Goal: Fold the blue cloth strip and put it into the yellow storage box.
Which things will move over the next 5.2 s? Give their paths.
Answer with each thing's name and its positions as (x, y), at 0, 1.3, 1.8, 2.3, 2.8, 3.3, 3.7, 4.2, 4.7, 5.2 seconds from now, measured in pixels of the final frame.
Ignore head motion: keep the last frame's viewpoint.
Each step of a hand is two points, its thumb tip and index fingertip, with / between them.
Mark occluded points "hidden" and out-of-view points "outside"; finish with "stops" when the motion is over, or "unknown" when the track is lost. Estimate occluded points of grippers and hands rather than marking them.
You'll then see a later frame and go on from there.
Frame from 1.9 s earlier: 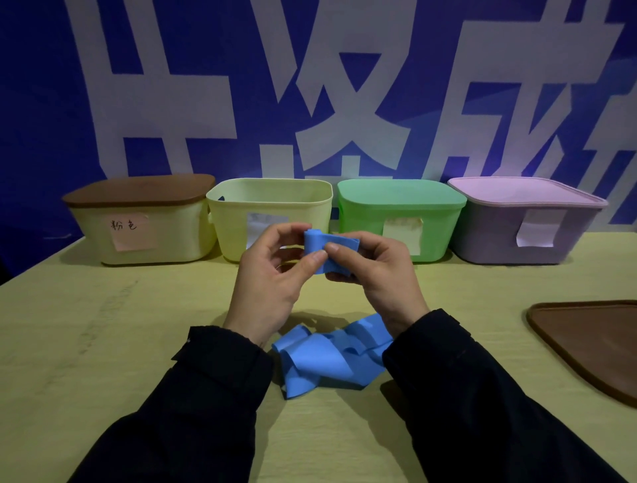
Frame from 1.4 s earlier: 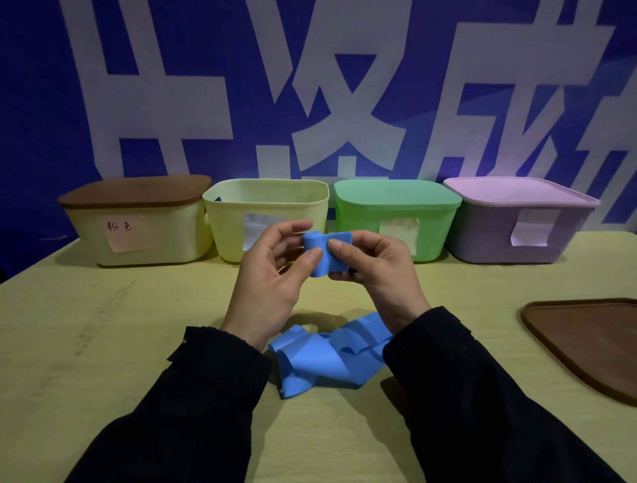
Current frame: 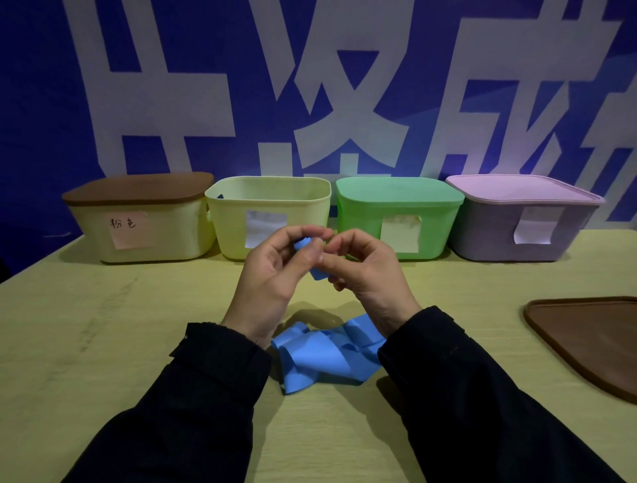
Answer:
blue cloth strip: (314, 258) (299, 250) (263, 236) (274, 188) hidden hidden hidden hidden hidden hidden
blue cloth strip: (327, 354) (327, 354) (327, 354) (327, 354) (327, 354) (327, 357) (345, 301) (336, 292) (320, 279) (292, 282)
left hand: (317, 241)/(322, 233) (304, 244)/(303, 244) (267, 230)/(245, 234) (268, 234)/(260, 215) (273, 242)/(265, 225) (288, 272)/(288, 281) (308, 246)/(316, 255) (315, 259)/(313, 248) (266, 228)/(274, 234) (200, 227)/(216, 222)
right hand: (313, 260)/(329, 256) (315, 256)/(321, 256) (276, 240)/(289, 241) (281, 192)/(288, 197) (288, 192)/(292, 197) (280, 328)/(303, 331) (325, 267)/(324, 259) (329, 253)/(332, 254) (329, 242)/(328, 245) (319, 283)/(323, 258)

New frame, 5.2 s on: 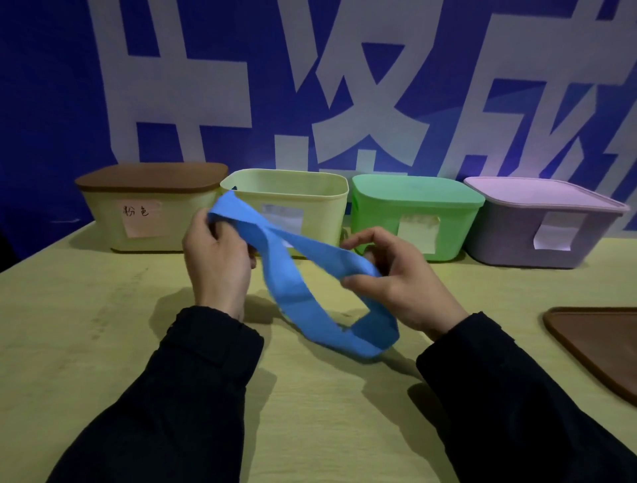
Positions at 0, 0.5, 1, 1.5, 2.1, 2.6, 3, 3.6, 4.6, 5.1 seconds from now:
blue cloth strip: (311, 279) (338, 236) (352, 269) (334, 281) (327, 289) (329, 284) (335, 273) (331, 276) (332, 283) (338, 267)
left hand: (220, 217)/(237, 214) (245, 224)/(265, 222) (257, 259)/(275, 232) (249, 249)/(263, 220) (308, 261)/(334, 254) (320, 244)/(333, 231) (329, 238)/(344, 237) (318, 240)/(325, 230) (325, 250)/(332, 246) (328, 230)/(332, 220)
right hand: (340, 281)/(346, 255) (423, 229)/(421, 222) (440, 259)/(425, 220) (405, 289)/(400, 249) (345, 268)/(331, 241) (341, 258)/(340, 249) (338, 239)/(337, 231) (343, 241)/(342, 234) (342, 248)/(341, 241) (349, 229)/(347, 216)

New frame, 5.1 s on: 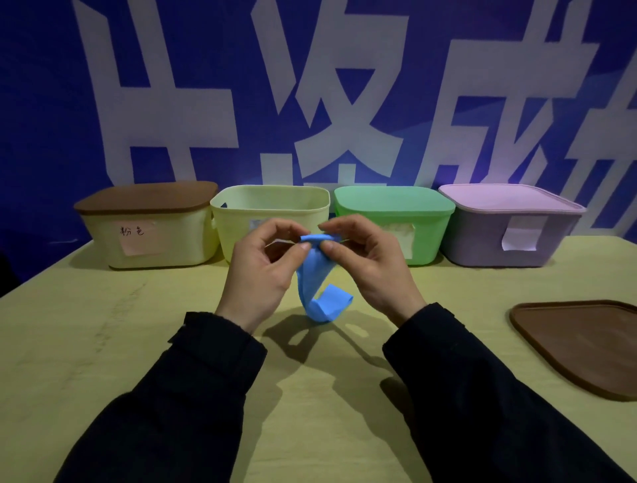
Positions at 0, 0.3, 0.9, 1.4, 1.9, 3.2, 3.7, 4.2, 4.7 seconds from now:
blue cloth strip: (317, 276) (326, 280) (321, 291) (319, 290) (314, 282) (342, 290) (343, 281) (344, 290) (333, 283)
left hand: (304, 244)/(307, 236) (322, 243)/(323, 232) (319, 256)/(313, 240) (311, 253)/(315, 244) (310, 236)/(316, 253) (318, 257)/(319, 242) (313, 256)/(313, 237) (322, 264)/(324, 247) (308, 251)/(315, 227)
right hand: (324, 243)/(321, 231) (336, 241)/(332, 235) (329, 251)/(326, 244) (323, 255)/(321, 245) (322, 261)/(319, 251) (325, 268)/(315, 254) (334, 253)/(332, 254) (326, 263)/(324, 256) (327, 259)/(335, 270)

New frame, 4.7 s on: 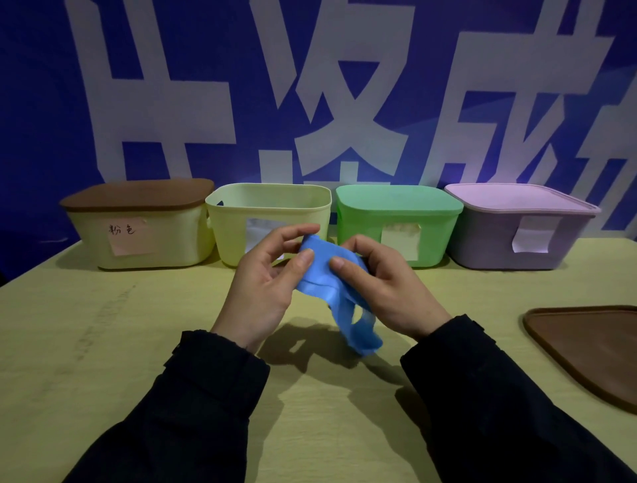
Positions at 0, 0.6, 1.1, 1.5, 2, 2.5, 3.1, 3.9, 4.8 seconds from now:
blue cloth strip: (336, 286) (339, 295) (340, 294) (339, 293) (342, 284) (324, 269) (320, 280) (329, 301) (327, 292)
left hand: (310, 251)/(317, 225) (310, 258)/(321, 237) (309, 256)/(316, 230) (303, 250)/(313, 226) (323, 286)/(310, 221) (291, 269)/(289, 219) (293, 262)/(294, 220) (328, 282)/(329, 254) (319, 260)/(321, 252)
right hand: (330, 260)/(338, 272) (323, 291)/(346, 284) (330, 307)/(327, 306) (324, 298)/(320, 299) (338, 261)/(334, 286) (338, 255)/(321, 256) (326, 275)/(324, 240) (337, 253)/(329, 231) (332, 256)/(327, 258)

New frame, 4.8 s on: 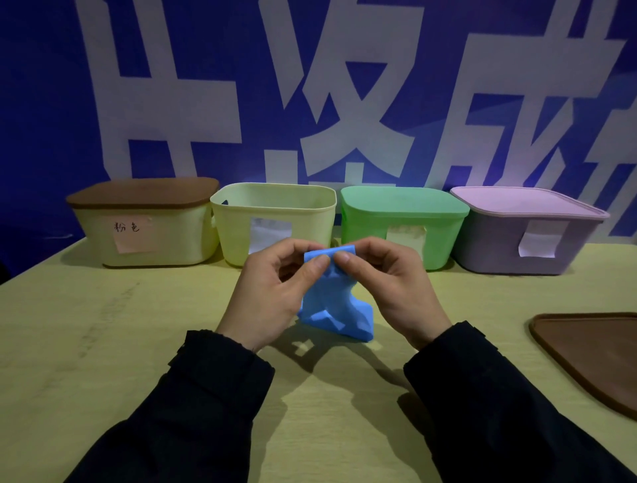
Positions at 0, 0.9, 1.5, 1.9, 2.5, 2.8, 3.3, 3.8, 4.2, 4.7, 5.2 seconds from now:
blue cloth strip: (332, 294) (336, 282) (333, 283) (335, 284) (329, 282) (331, 293) (319, 281) (322, 286) (321, 289) (329, 286) (320, 288)
left hand: (324, 261)/(326, 253) (316, 265)/(329, 238) (330, 268)/(328, 244) (323, 264)/(332, 239) (318, 250)/(307, 248) (322, 247)/(325, 266) (319, 255)/(321, 245) (323, 255)/(326, 249) (329, 259)/(328, 240) (318, 246)/(310, 252) (314, 255)/(318, 239)
right hand: (338, 257)/(333, 260) (346, 250)/(348, 246) (343, 251)/(346, 250) (345, 250)/(348, 240) (345, 254)/(342, 240) (334, 264)/(337, 256) (336, 258)/(334, 253) (338, 248)/(334, 250) (338, 257)/(340, 251) (348, 252)/(350, 252) (333, 261)/(338, 227)

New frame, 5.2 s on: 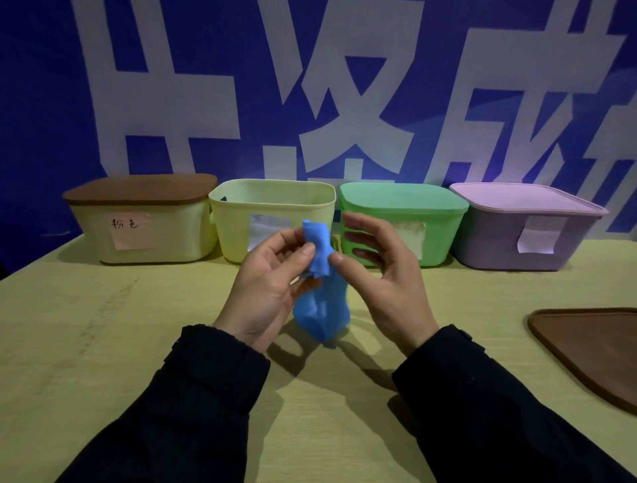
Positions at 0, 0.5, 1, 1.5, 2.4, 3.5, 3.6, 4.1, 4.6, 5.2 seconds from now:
blue cloth strip: (320, 284) (342, 288) (334, 289) (324, 301) (324, 306) (330, 317) (328, 315) (330, 310) (330, 305) (320, 299)
left hand: (314, 251)/(318, 235) (318, 250)/(325, 245) (324, 251)/(335, 240) (318, 253)/(329, 238) (336, 275)/(330, 254) (323, 265)/(330, 245) (321, 262)/(323, 240) (325, 250)/(326, 245) (330, 255)/(335, 244) (320, 254)/(318, 241)
right hand: (333, 257)/(339, 223) (333, 259)/(344, 258) (344, 243)/(346, 260) (324, 254)/(332, 262) (343, 248)/(342, 250) (340, 261)/(332, 253) (337, 254)/(340, 239) (335, 262)/(337, 250) (349, 258)/(340, 248) (341, 253)/(339, 244)

